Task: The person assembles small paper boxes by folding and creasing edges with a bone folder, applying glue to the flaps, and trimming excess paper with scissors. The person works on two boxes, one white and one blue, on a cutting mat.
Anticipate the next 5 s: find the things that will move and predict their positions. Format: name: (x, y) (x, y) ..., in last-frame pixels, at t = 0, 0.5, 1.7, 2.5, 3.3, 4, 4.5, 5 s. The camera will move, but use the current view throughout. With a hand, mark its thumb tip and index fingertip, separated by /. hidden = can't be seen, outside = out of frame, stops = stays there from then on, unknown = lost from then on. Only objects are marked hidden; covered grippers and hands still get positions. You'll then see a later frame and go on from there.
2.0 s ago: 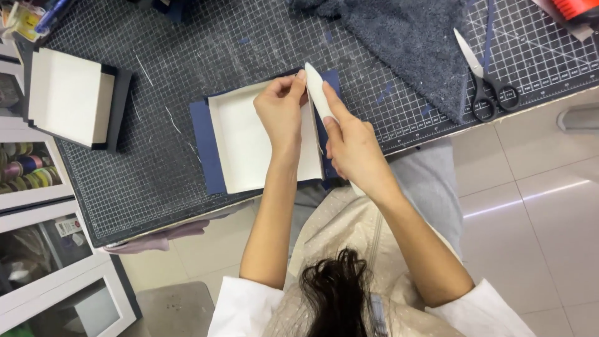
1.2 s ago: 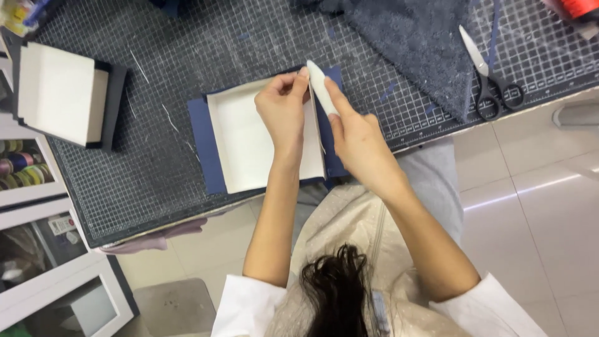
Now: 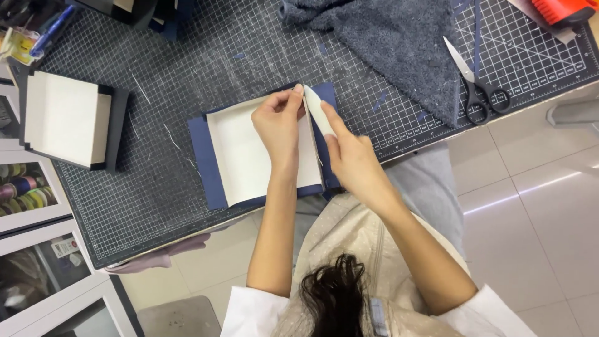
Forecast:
blue paper box with white interior: (262, 148) (264, 148) (261, 160) (251, 143) (248, 144) (239, 134) (250, 139) (251, 137)
white bone folder: (332, 141) (335, 148) (506, 47) (506, 47) (436, 96) (338, 188) (356, 198) (359, 194)
dark gray towel: (401, 45) (401, 45) (316, 34) (354, 27) (389, 53) stops
left hand: (302, 86)/(299, 90) (301, 86)/(299, 90) (294, 104)/(292, 107) (268, 100)/(267, 83) (316, 165)/(307, 175) (295, 172)/(292, 180) (315, 161)/(311, 166) (319, 160)/(313, 165)
right hand: (330, 140)/(321, 105) (329, 139)/(323, 110) (311, 106)/(298, 108) (393, 60)/(357, 32) (431, 98)/(428, 96) (341, 206)/(323, 166) (354, 203)/(337, 169) (360, 198)/(340, 166)

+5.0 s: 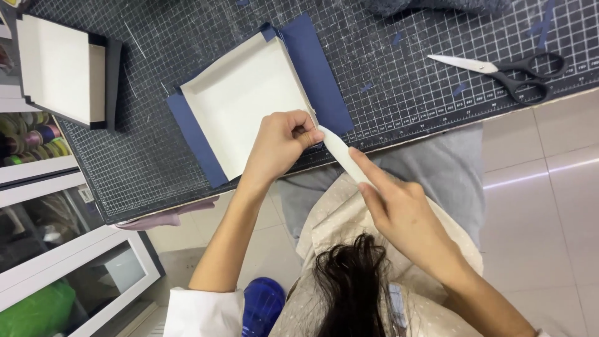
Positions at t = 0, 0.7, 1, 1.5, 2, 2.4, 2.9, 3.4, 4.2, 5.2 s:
blue paper box with white interior: (251, 102) (249, 104) (249, 103) (248, 107) (280, 116) (284, 121) (284, 121) (284, 128) (311, 128) (312, 126)
white bone folder: (365, 180) (357, 174) (353, 175) (352, 178) (451, 31) (475, 72) outside (500, 6) stops
dark gray towel: (432, 6) (432, 6) (432, 6) (432, 6) (432, 6) outside outside outside stops
black-handled scissors: (501, 69) (501, 69) (501, 69) (501, 69) (501, 69) (501, 69) (501, 69) (501, 69) (357, 56) (363, 46)
left hand: (324, 135)/(317, 140) (323, 134)/(314, 140) (323, 134)/(315, 140) (321, 135)/(316, 140) (359, 126)/(350, 139) outside outside (261, 67)/(307, 29) (298, 39)/(293, 15) (298, 36)/outside
right hand: (365, 184)/(346, 145) (355, 185)/(337, 148) (351, 186)/(336, 148) (351, 190)/(339, 151) (438, 38)/outside (456, 75)/(453, 27) (564, 10)/(479, 7) (528, 118)/(477, 79) (354, 95)/(337, 66) (355, 80)/(337, 55)

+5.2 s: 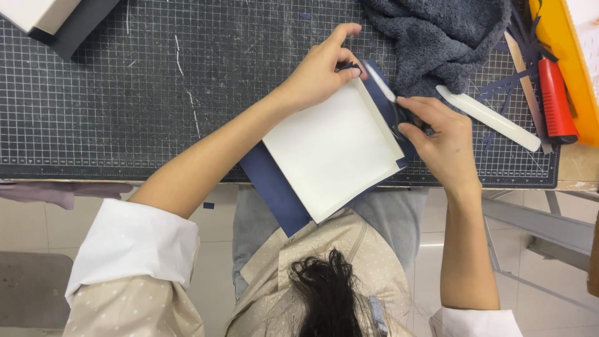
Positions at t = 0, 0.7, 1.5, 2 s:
blue paper box with white interior: (330, 148) (330, 144) (329, 144) (344, 128)
black-handled scissors: (396, 103) (450, 173) (436, 185) (488, 148)
left hand: (360, 71)/(363, 30) (413, 162)/(411, 163) (414, 161)/(405, 161) (424, 151)/(427, 149)
right hand: (402, 124)/(398, 100) (445, 202)/(457, 169) (444, 210)/(443, 183) (484, 170)/(496, 154)

